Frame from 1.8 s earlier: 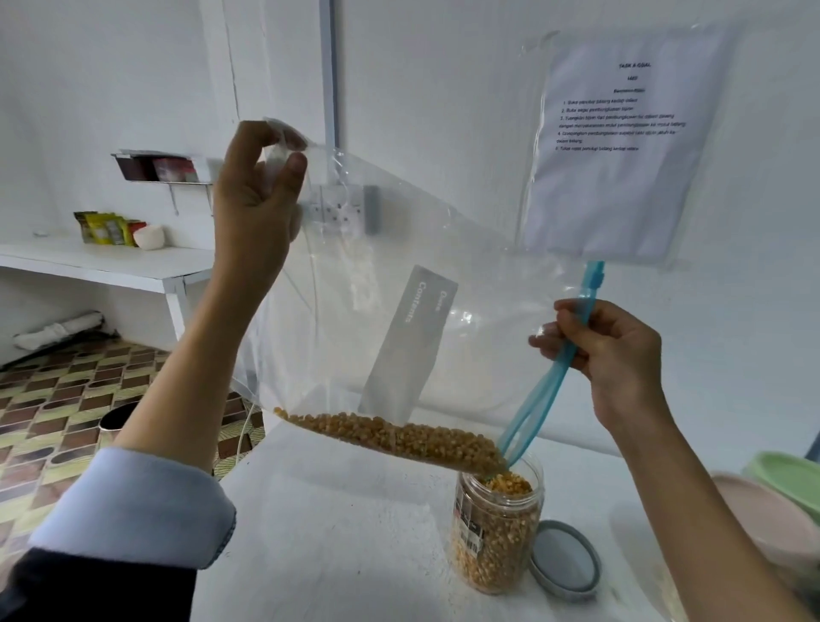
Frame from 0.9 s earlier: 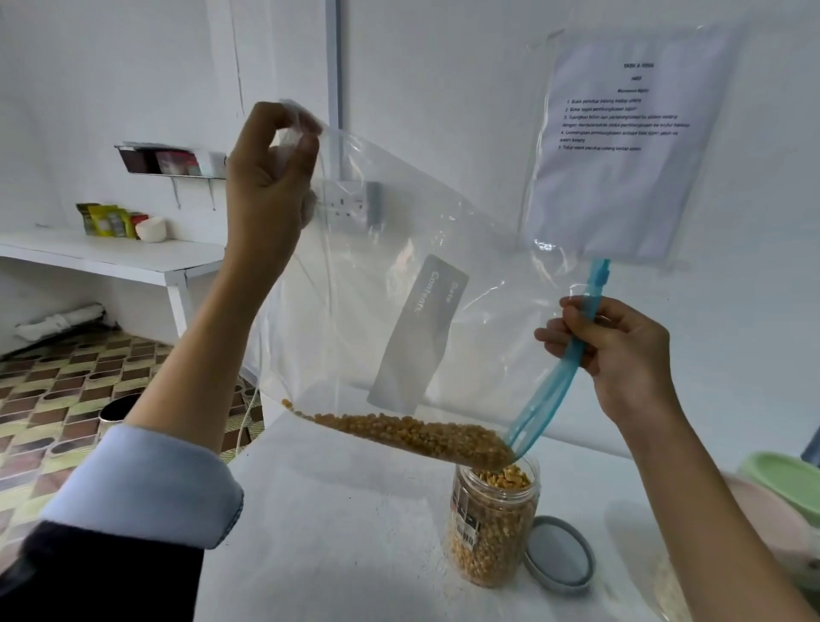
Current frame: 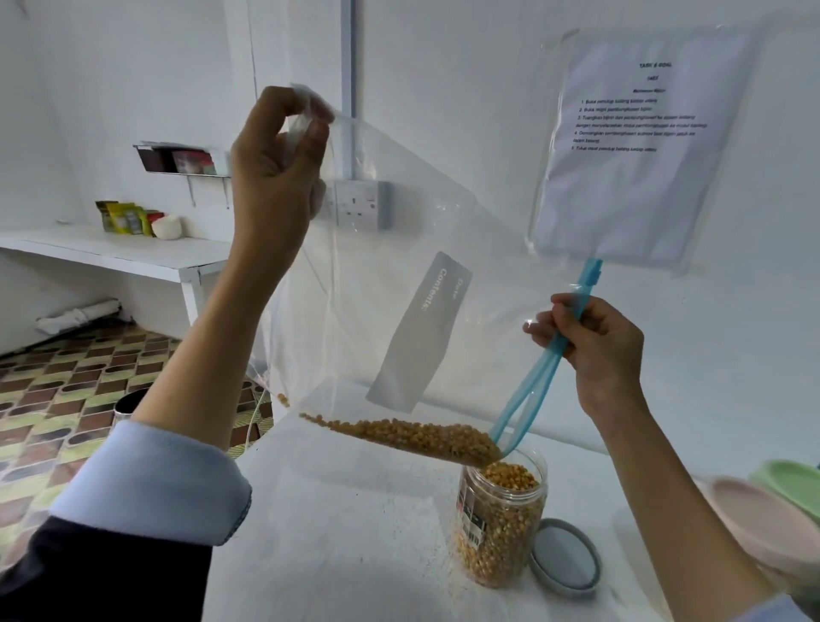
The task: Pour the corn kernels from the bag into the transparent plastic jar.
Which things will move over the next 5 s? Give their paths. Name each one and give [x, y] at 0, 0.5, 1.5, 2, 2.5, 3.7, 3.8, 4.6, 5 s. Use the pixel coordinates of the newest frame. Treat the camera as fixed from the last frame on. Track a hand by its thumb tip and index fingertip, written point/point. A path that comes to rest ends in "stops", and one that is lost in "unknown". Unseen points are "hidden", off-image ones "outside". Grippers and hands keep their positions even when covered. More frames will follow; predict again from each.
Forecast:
clear zip bag with blue seal: [413, 314] [419, 319] [437, 325] [438, 330] [438, 330] [451, 325] [451, 322] stops
left hand: [317, 118]/[321, 122] [325, 119]/[330, 127] [363, 220]/[375, 154] [351, 218]/[342, 179] [344, 213]/[333, 208] [317, 292]/[318, 291] [310, 287]/[316, 288] [340, 239]/[314, 281] [336, 234]/[316, 274]
right hand: [555, 306]/[550, 300] [562, 309]/[557, 302] [584, 331]/[582, 324] [581, 334]/[577, 324] [577, 341]/[575, 332] [598, 345]/[597, 340] [598, 343]/[597, 338] [603, 336]/[602, 334] [600, 335]/[596, 333]

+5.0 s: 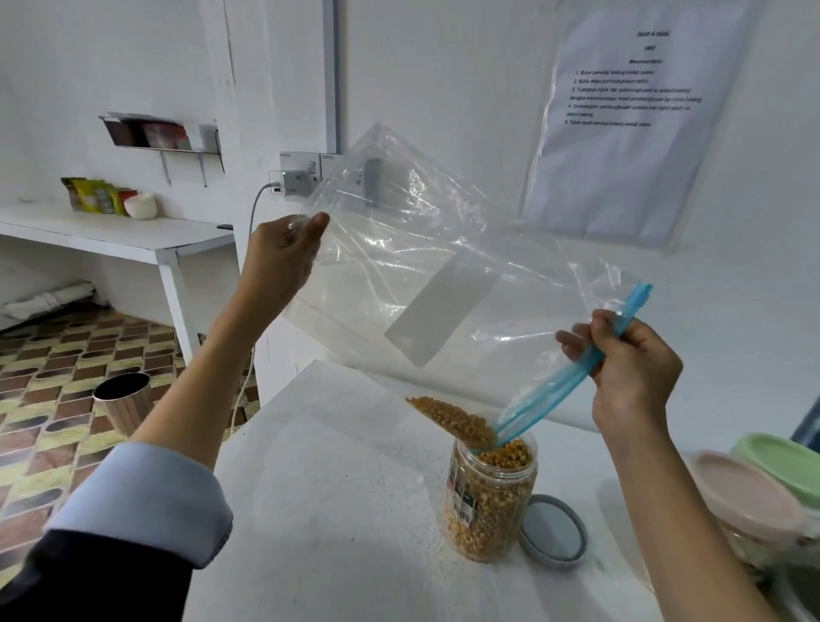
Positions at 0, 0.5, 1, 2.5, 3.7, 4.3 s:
clear zip bag with blue seal: [446, 298] [445, 296] [450, 296] [483, 285] [486, 285] [483, 264]
left hand: [321, 209]/[301, 252] [326, 207]/[306, 251] [327, 207]/[310, 251] [413, 141]/[380, 188] [420, 137]/[385, 187] [375, 150]/[347, 194]
right hand: [593, 314]/[589, 312] [594, 316]/[592, 317] [595, 314]/[593, 314] [618, 331]/[618, 333] [615, 331]/[616, 332] [623, 306]/[624, 306]

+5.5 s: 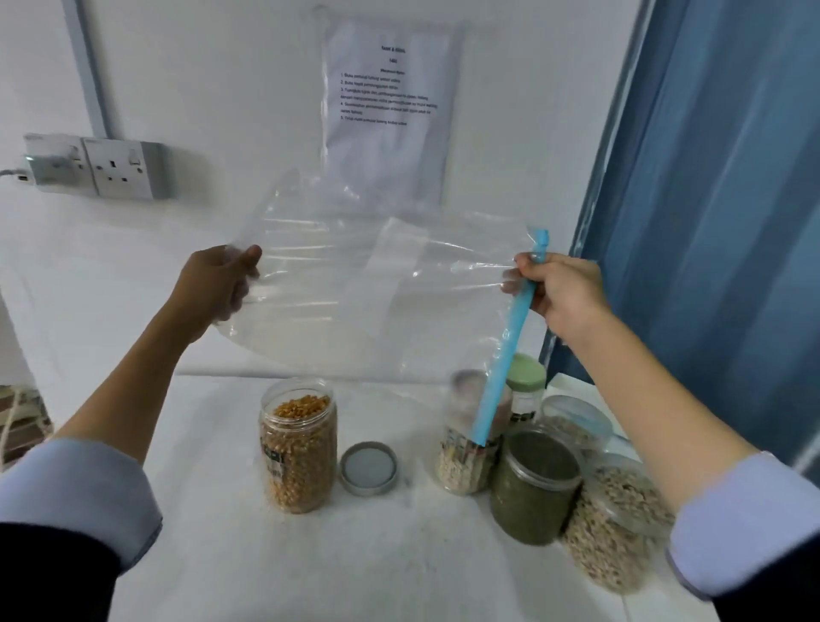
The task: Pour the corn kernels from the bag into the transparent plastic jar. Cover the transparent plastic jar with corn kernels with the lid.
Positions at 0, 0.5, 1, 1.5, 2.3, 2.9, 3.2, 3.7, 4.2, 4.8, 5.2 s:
clear zip bag with blue seal: [384, 295] [554, 355] [615, 383] [603, 443] [545, 493] [517, 479] [538, 486] [587, 487] [596, 506] [608, 477] [608, 477]
long white box: [589, 400] [589, 400] [589, 400] [589, 400] [603, 428] [595, 432] [609, 410] [620, 376] [594, 437] [587, 405] [587, 405]
left hand: [258, 244]/[254, 277] [513, 329]/[500, 343] [536, 283]/[623, 316] [696, 340]/[681, 366] [591, 403]/[614, 408] [563, 374]/[585, 382] [569, 378]/[592, 387] [614, 405]/[600, 404] [631, 397]/[610, 398] [614, 351]/[610, 360] [456, 344]/[456, 353]
right hand: [516, 261]/[516, 262] [784, 322]/[767, 317] [818, 311]/[797, 310] [687, 320]/[687, 322] [677, 452]/[651, 399] [655, 445]/[646, 401] [675, 428]/[663, 385] [709, 393]/[692, 348] [679, 468]/[657, 414] [694, 348]/[664, 313] [497, 354]/[478, 329]

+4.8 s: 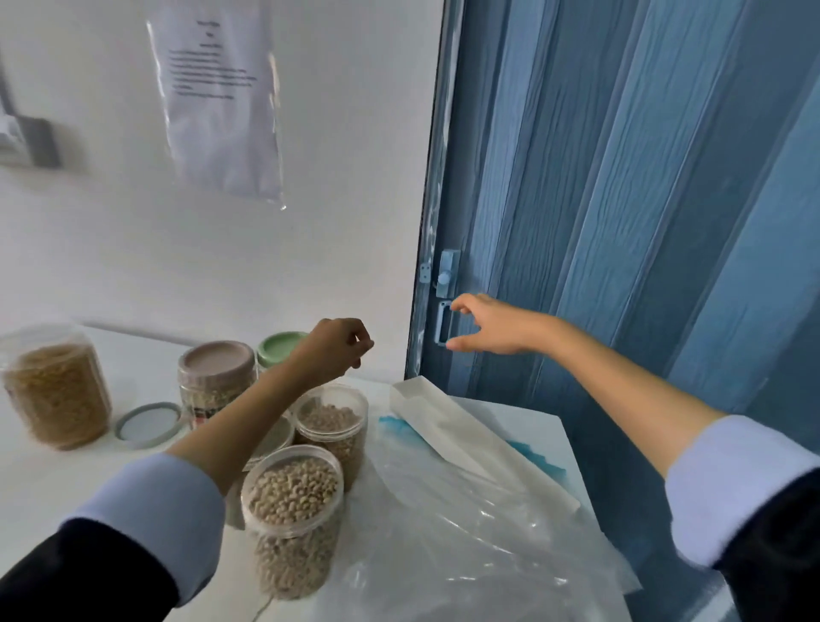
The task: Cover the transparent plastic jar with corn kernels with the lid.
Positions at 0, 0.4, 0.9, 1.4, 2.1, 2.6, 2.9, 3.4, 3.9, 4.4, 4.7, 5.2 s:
transparent jar of corn kernels: [56, 389] [56, 389] [56, 389] [50, 389] [39, 398] [36, 399] [55, 402] [64, 405] [53, 405] [57, 406] [57, 410] [101, 399]
grey-blue jar lid: [149, 423] [149, 423] [140, 424] [160, 329] [16, 338] [17, 341] [12, 340] [30, 344] [38, 355] [34, 349] [34, 348] [99, 349]
left hand: [367, 338]/[365, 348] [149, 302]/[150, 313] [71, 314]/[77, 320] [18, 296]/[60, 321] [14, 330]/[52, 322] [15, 322]/[43, 332] [4, 332]/[38, 339] [29, 335]/[45, 336] [13, 328]/[38, 330] [24, 328]/[47, 331] [44, 340]/[43, 337] [46, 338]/[77, 344]
right hand: [443, 344]/[448, 305] [196, 319]/[215, 296] [95, 444]/[139, 394] [111, 331]/[178, 310] outside/[45, 331] outside/[36, 340] outside/[42, 340] [1, 364]/[31, 321] [54, 376]/[4, 343] outside/[16, 326] outside/[29, 323] [103, 360]/[134, 305]

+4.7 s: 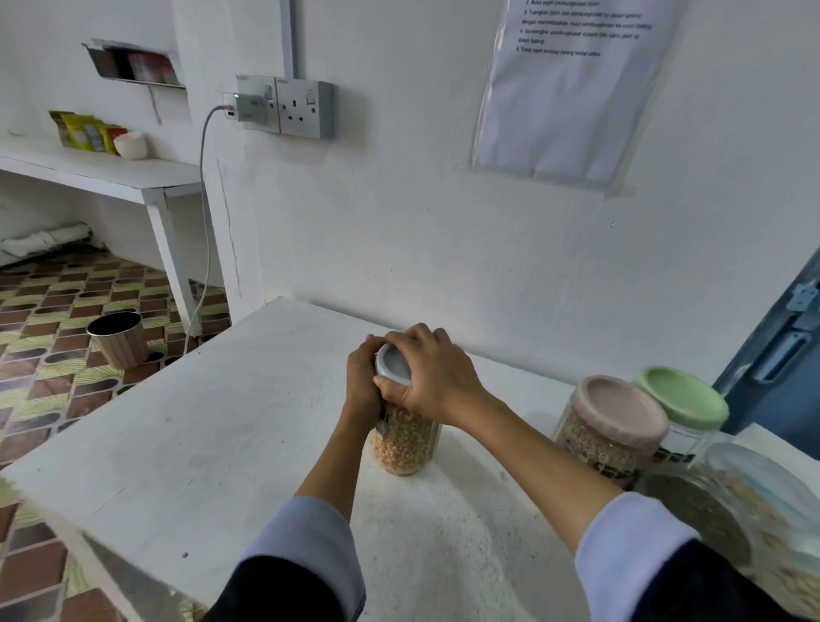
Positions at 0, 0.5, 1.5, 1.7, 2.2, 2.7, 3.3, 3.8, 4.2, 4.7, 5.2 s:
transparent jar of corn kernels: [406, 428] [449, 423] [510, 417] [509, 411] [532, 389] [558, 366] [563, 356] [565, 357] [564, 354] [573, 349] [578, 346]
grey-blue jar lid: [400, 363] [454, 367] [528, 357] [524, 351] [545, 334] [573, 316] [573, 308] [571, 307] [573, 306] [584, 303] [582, 310]
grain jar with pink lid: [607, 436] [607, 436] [589, 413] [591, 406] [607, 391] [624, 369] [627, 362] [630, 358] [629, 356] [639, 356] [639, 356]
jar with green lid: [679, 417] [679, 417] [672, 447] [673, 435] [683, 417] [692, 392] [695, 386] [702, 382] [690, 375] [703, 375] [727, 375]
left hand: [391, 350]/[401, 349] [405, 351]/[430, 359] [547, 397]/[583, 334] [564, 403]/[580, 339] [582, 376]/[589, 327] [602, 354]/[611, 313] [604, 348]/[612, 307] [609, 355]/[613, 308] [615, 356]/[597, 309] [625, 354]/[619, 288] [688, 483]/[698, 444]
right hand: [371, 376]/[383, 331] [511, 397]/[497, 322] [614, 440]/[589, 334] [640, 447]/[602, 348] [632, 408]/[612, 334] [647, 385]/[640, 321] [638, 378]/[649, 317] [651, 375]/[662, 312] [655, 367]/[690, 325] [675, 359]/[711, 306] [747, 518]/[690, 434]

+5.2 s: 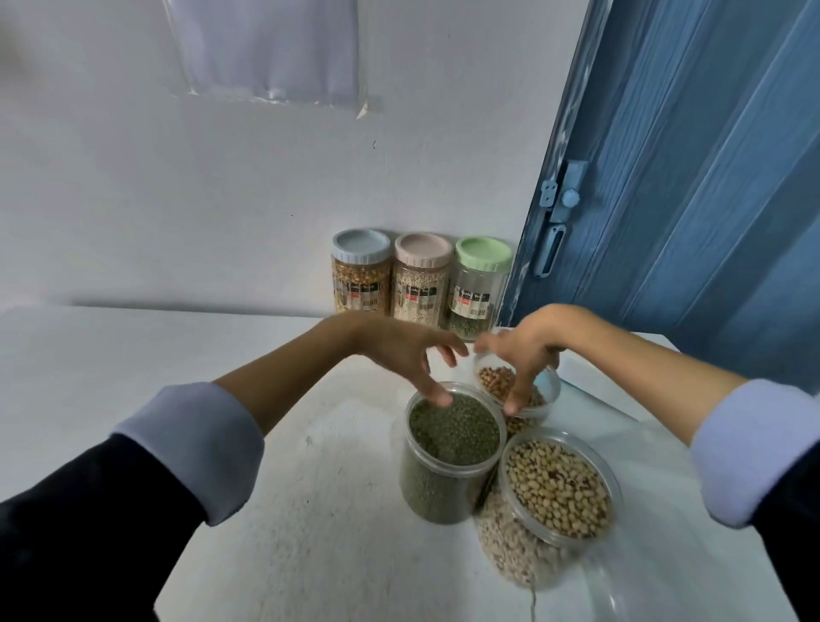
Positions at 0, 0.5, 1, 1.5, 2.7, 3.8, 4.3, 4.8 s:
clear jar of green mung beans: [448, 453] [419, 411] [423, 348] [477, 341] [486, 332] [486, 332] [483, 342] [484, 342]
clear jar of soybeans: [515, 391] [503, 405] [470, 399] [427, 413] [357, 356] [356, 340] stops
clear jar of black-eyed peas: [545, 509] [545, 509] [545, 509] [545, 509] [420, 419] [417, 343] stops
left hand: [447, 397]/[467, 353] [413, 427]/[437, 345] [439, 336]/[408, 295] [467, 360]/[462, 331] [362, 376]/[356, 290] [362, 345]/[345, 282] stops
right hand: [505, 408]/[473, 342] [500, 405]/[502, 329] [454, 400]/[484, 331] [453, 394]/[466, 358] [417, 433]/[415, 373] [416, 327]/[416, 300] [492, 288]/[517, 270] [471, 305]/[503, 283]

